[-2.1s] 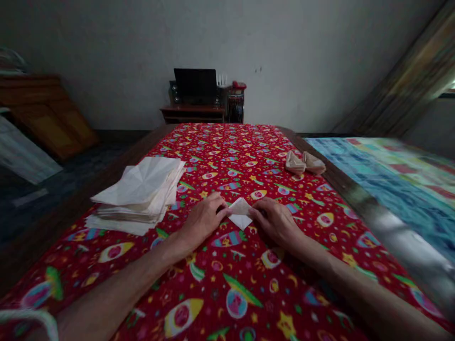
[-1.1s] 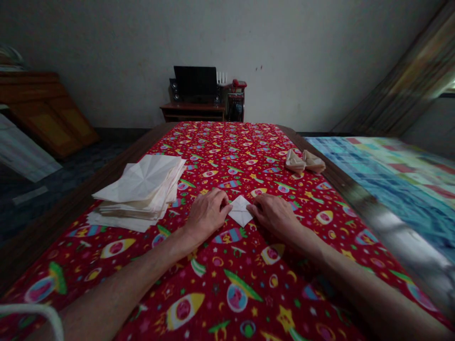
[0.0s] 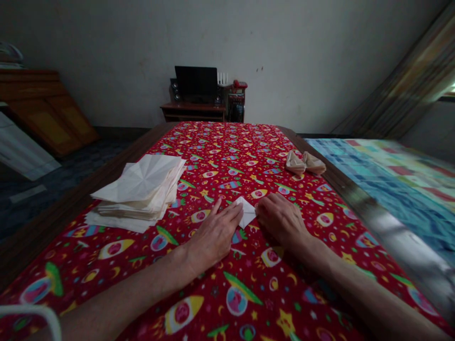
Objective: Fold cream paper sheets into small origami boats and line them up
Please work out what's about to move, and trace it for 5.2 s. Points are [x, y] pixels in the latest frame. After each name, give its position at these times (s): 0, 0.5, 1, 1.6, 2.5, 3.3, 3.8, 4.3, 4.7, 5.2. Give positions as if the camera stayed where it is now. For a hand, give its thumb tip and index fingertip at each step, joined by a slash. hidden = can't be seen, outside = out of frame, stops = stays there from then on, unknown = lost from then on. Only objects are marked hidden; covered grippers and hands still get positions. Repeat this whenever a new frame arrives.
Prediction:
folded cream paper: [244, 212] [239, 212] [238, 211] [242, 200] [236, 214] stops
left hand: [227, 230]/[247, 216] [217, 227]/[232, 210] [225, 203]/[222, 210] [243, 195]/[245, 197] [227, 211]/[235, 195] [227, 227]/[247, 222] [222, 230]/[249, 227] [237, 235]/[248, 208] [239, 227]/[237, 225] [239, 233]/[238, 222]
right hand: [260, 208]/[259, 212] [249, 226]/[242, 215] [247, 220]/[245, 221] [252, 198]/[251, 208] [250, 214]/[238, 208] [251, 211]/[245, 211] [250, 212]/[248, 210] [249, 217]/[240, 218] [252, 218]/[244, 218] [251, 223]/[241, 221]

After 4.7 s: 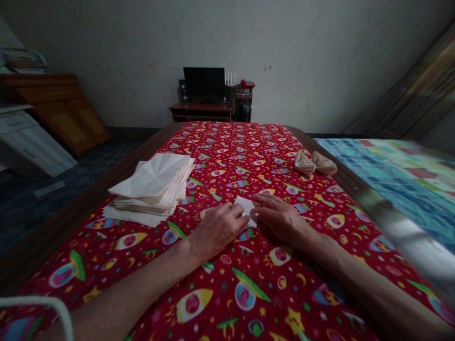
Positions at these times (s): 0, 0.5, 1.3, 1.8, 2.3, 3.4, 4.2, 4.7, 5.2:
folded cream paper: [245, 210] [245, 212] [244, 208] [242, 208] [244, 208] [246, 208] [242, 208] [242, 204] [245, 198]
left hand: [247, 225]/[245, 223] [247, 231]/[246, 220] [237, 214]/[235, 217] [236, 212]/[231, 217] [238, 214]/[248, 205] [228, 225]/[244, 215] [233, 217]/[235, 212] [241, 208]/[239, 204] [247, 202]/[245, 197]
right hand: [260, 217]/[252, 217] [259, 222]/[249, 220] [255, 208]/[254, 212] [252, 205]/[254, 210] [251, 205]/[256, 210] [271, 235]/[250, 214] [258, 220]/[260, 225] [251, 211]/[253, 211] [252, 207]/[251, 205]

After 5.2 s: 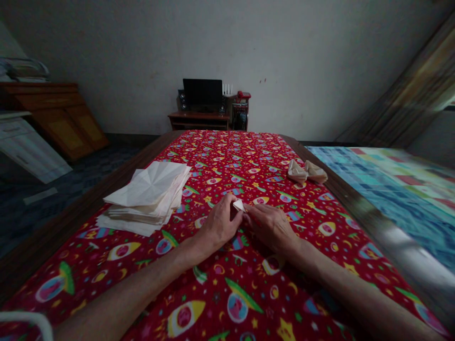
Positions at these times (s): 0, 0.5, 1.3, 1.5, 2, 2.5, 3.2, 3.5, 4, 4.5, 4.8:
folded cream paper: [239, 207] [237, 206] [240, 216] [240, 218] [240, 218] [241, 217] [240, 218] [241, 217] [238, 217] [240, 223] [242, 229]
left hand: [240, 210]/[239, 206] [239, 213]/[234, 196] [231, 215]/[234, 212] [237, 219]/[238, 220] [235, 227]/[239, 222] [234, 227]/[241, 221] [224, 229]/[241, 219] [225, 228]/[242, 216] [225, 217]/[238, 212] [225, 214]/[234, 204] [231, 217]/[239, 217]
right hand: [246, 215]/[244, 213] [250, 214]/[245, 213] [250, 215]/[245, 212] [250, 220]/[246, 217] [251, 222]/[247, 219] [250, 218]/[244, 216] [250, 222]/[240, 213] [251, 219]/[242, 215] [251, 223]/[241, 216] [253, 221]/[244, 221] [256, 222]/[245, 222]

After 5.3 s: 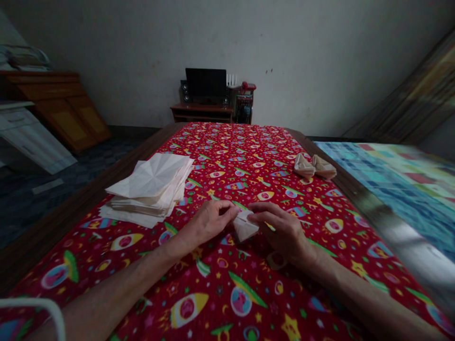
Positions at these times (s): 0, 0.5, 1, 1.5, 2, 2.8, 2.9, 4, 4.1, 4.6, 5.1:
folded cream paper: [245, 226] [247, 228] [250, 225] [248, 224] [251, 223] [244, 219] [239, 220] [233, 215] [233, 216] [234, 216] [237, 220]
left hand: [240, 209]/[235, 222] [238, 216]/[238, 222] [242, 215]/[237, 227] [237, 218]/[237, 227] [240, 213]/[236, 226] [236, 229]/[246, 220] [232, 233]/[242, 226] [229, 222]/[228, 212] [227, 219]/[226, 210] [231, 211]/[228, 207] [231, 218]/[234, 221]
right hand: [256, 221]/[249, 221] [259, 223]/[250, 221] [262, 220]/[253, 218] [262, 218]/[253, 218] [262, 218]/[253, 217] [250, 227]/[248, 227] [250, 226]/[245, 228] [239, 217]/[246, 214] [240, 215]/[247, 213] [240, 213]/[241, 204] [245, 218]/[242, 220]

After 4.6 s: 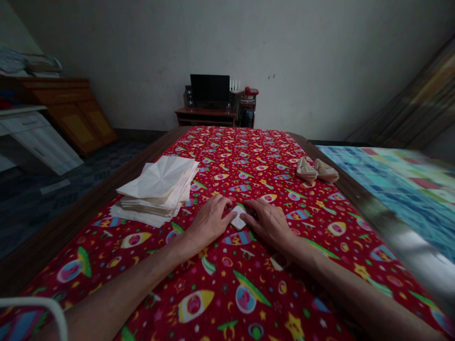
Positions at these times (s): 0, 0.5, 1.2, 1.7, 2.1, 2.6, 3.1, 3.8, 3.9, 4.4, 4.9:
folded cream paper: [238, 218] [241, 222] [241, 222] [241, 222] [241, 221] [240, 221] [240, 221] [244, 212] [241, 208] [244, 220] [243, 222]
left hand: [234, 213]/[232, 208] [235, 219]/[238, 222] [235, 216]/[232, 222] [238, 217]/[230, 220] [240, 217]/[231, 216] [234, 217]/[229, 211] [230, 216]/[227, 212] [235, 210]/[238, 211] [232, 207]/[235, 209] [239, 219]/[241, 218] [237, 215]/[240, 218]
right hand: [243, 215]/[244, 206] [248, 219]/[246, 222] [250, 220]/[253, 228] [249, 219]/[254, 225] [246, 220]/[253, 224] [247, 220]/[253, 223] [252, 220]/[255, 221] [248, 224]/[243, 222] [245, 224]/[241, 221] [254, 221]/[250, 223] [254, 223]/[252, 229]

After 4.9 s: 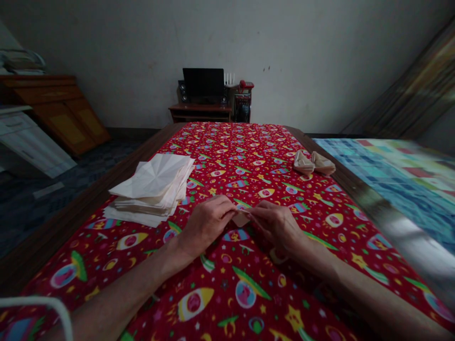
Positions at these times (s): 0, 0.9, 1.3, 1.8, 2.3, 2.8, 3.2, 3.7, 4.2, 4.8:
left hand: [235, 211]/[238, 214] [236, 217]/[238, 220] [237, 221]/[235, 225] [234, 214]/[233, 219] [233, 216]/[230, 222] [232, 217]/[228, 220] [239, 213]/[230, 210] [239, 214]/[232, 210] [232, 218]/[225, 210] [239, 221]/[235, 213]
right hand: [252, 218]/[250, 224] [252, 219]/[240, 215] [258, 221]/[253, 226] [251, 215]/[253, 220] [250, 216]/[249, 218] [249, 215]/[252, 217] [249, 215]/[252, 218] [245, 216]/[252, 216] [250, 216]/[256, 216] [249, 220]/[251, 216]

